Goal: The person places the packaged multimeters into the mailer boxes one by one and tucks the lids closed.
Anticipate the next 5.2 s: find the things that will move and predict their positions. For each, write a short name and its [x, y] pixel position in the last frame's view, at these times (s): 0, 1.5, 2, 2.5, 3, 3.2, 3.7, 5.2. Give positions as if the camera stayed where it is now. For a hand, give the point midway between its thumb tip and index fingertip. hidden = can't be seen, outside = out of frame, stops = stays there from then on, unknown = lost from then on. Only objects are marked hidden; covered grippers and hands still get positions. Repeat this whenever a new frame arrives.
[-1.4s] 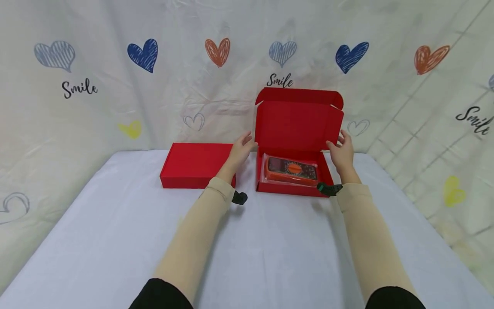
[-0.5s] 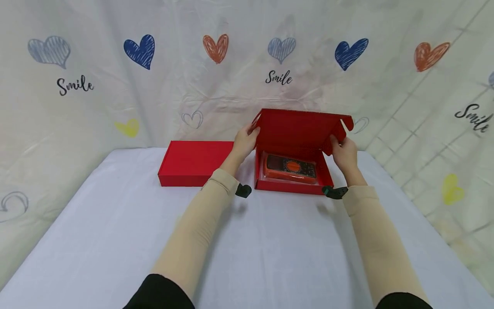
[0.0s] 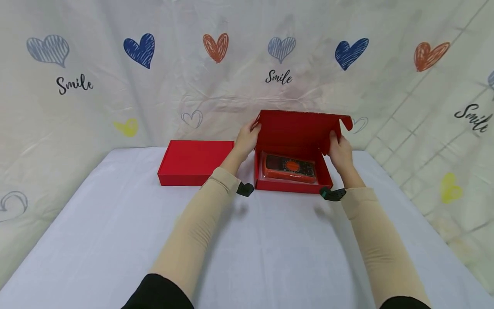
red mailer box: [295, 152] [288, 156] [287, 161] [288, 164] stops
left hand: [267, 119] [261, 126] [263, 135] [262, 142] [262, 145] [261, 148] [262, 155] [270, 172]
right hand: [339, 131] [329, 135] [327, 144] [329, 151] [333, 153] [334, 155] [333, 159] [325, 174]

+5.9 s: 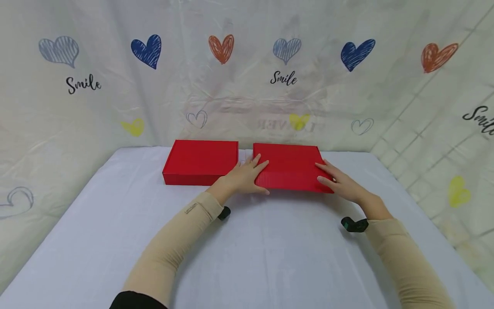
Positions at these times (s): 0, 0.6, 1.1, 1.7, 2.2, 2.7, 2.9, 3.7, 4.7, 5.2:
left hand: [275, 177] [275, 184] [279, 189] [279, 190] unknown
right hand: [323, 172] [319, 173] [320, 171] [325, 172] [334, 176] [334, 180] [335, 181] [337, 187] [332, 173] [314, 171]

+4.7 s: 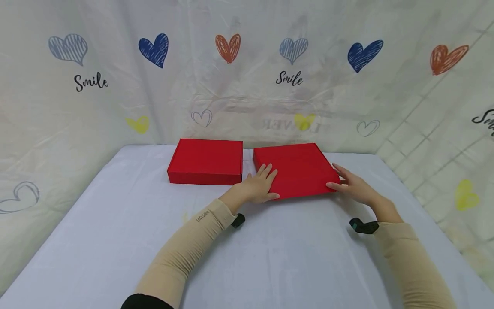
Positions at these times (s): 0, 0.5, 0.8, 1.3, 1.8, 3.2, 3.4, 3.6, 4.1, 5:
left hand: [284, 184] [286, 182] [285, 179] [282, 173] [277, 172] [264, 180] [264, 181] [264, 180] [264, 178] [283, 167]
right hand: [337, 174] [319, 172] [319, 174] [315, 179] [316, 179] stops

